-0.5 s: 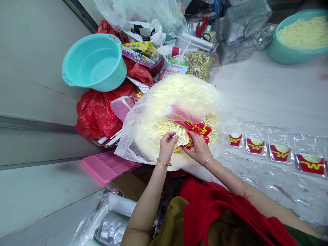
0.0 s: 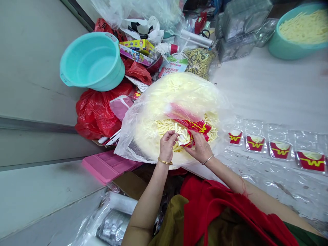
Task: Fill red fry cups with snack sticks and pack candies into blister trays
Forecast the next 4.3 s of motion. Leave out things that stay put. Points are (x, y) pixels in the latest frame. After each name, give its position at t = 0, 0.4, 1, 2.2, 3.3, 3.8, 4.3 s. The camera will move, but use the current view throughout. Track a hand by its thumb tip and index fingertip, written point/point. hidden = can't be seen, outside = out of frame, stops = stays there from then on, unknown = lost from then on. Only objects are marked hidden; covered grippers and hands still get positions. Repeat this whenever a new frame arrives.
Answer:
red fry cup: (187, 139) (189, 140) (192, 139) (194, 145) outside outside outside
left hand: (177, 134)/(176, 133) (189, 145)/(189, 148) (170, 128)/(170, 128) (196, 156)/(197, 149) outside outside outside
right hand: (184, 146)/(188, 131) (189, 147)/(188, 136) (191, 148)/(196, 133) (194, 154)/(196, 140) outside outside outside

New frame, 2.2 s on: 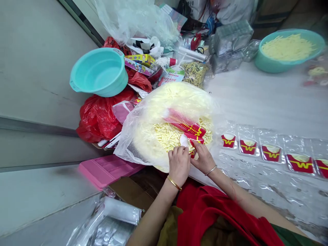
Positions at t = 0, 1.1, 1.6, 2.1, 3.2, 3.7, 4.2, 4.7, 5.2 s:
red fry cup: (189, 146) outside outside outside outside hidden hidden hidden hidden
red fry cup: hidden hidden hidden hidden hidden (205, 139) (190, 143) (186, 141) (190, 152)
red fry cup: hidden hidden hidden hidden hidden hidden hidden (174, 136) (190, 139)
left hand: (191, 155)/(191, 150) outside outside outside outside (219, 143)/(217, 141) (183, 141)/(182, 141) (169, 138)/(169, 138) (169, 142)/(169, 135)
right hand: (189, 155)/(190, 141) outside outside outside outside (290, 192)/(295, 181) (202, 155)/(201, 144) (185, 147)/(186, 132) (187, 158)/(192, 142)

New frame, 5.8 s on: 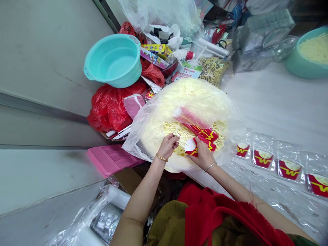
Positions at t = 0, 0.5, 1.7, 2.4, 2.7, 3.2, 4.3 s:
red fry cup: (192, 147) (192, 147) (196, 148) (191, 147) (198, 147) (198, 147) (216, 169)
left hand: (180, 137)/(178, 138) (187, 145)/(187, 142) (178, 127)/(178, 126) (188, 143)/(189, 140) (196, 151)/(197, 155) (181, 129)/(179, 130) (215, 167)/(217, 166)
right hand: (187, 154)/(194, 138) (189, 152)/(194, 138) (193, 156)/(198, 140) (187, 152)/(192, 137) (194, 154)/(194, 141) (195, 153)/(201, 139) (213, 171)/(216, 158)

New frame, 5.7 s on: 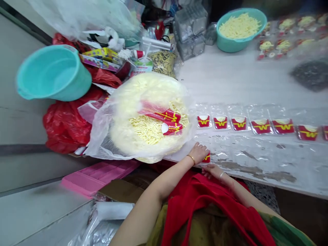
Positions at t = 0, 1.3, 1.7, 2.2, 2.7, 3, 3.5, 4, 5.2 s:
red fry cup: (169, 128) (166, 135) (166, 134) (159, 133) (162, 135) (164, 135) (163, 134) (157, 133) (167, 132)
left hand: (206, 155)/(207, 153) (150, 130)/(148, 129) (146, 127)/(145, 127) (148, 132)/(147, 132) (155, 132)/(156, 133) (154, 133)/(158, 136) (148, 126)/(147, 127) (145, 128)/(144, 131) (149, 128)/(148, 128)
right hand: (201, 165)/(204, 171) (161, 143)/(164, 126) (160, 142)/(165, 125) (155, 137)/(153, 123) (157, 140)/(155, 127) (159, 140)/(157, 128) (160, 139)/(161, 124) (154, 139)/(154, 124) (164, 139)/(165, 124)

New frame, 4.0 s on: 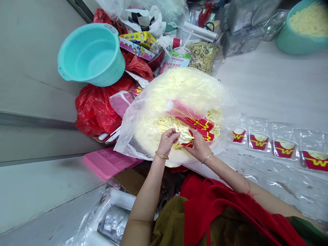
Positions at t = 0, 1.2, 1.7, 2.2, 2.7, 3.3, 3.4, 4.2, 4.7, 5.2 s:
red fry cup: (187, 139) (199, 141) (202, 141) (234, 162) (257, 181) (262, 187) (256, 180) stops
red fry cup: hidden hidden hidden (201, 135) (201, 135) (201, 135) (201, 135) (195, 134) (192, 145) (192, 149)
left hand: (180, 134)/(177, 135) (180, 132)/(179, 131) (213, 158)/(214, 151) (246, 176)/(246, 173) (261, 187)/(259, 186) (263, 186)/(264, 180) (257, 176)/(256, 167) (188, 132)/(188, 132) (173, 140)/(174, 140) (159, 138)/(161, 133)
right hand: (184, 145)/(189, 130) (196, 148)/(201, 133) (208, 152)/(209, 140) (240, 171)/(240, 158) (266, 194)/(264, 200) (262, 193)/(261, 199) (258, 192)/(259, 199) (195, 141)/(198, 127) (189, 153)/(192, 135) (189, 158)/(192, 139)

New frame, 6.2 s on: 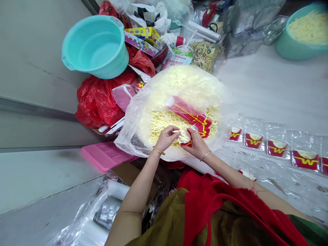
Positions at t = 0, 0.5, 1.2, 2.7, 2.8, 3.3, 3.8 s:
left hand: (181, 133)/(180, 131) (174, 129)/(172, 126) (177, 133)/(175, 130) (167, 130)/(166, 128) (169, 130)/(168, 129) (189, 139)/(191, 136) (171, 131)/(167, 134)
right hand: (182, 145)/(186, 129) (185, 144)/(189, 130) (186, 146)/(192, 130) stops

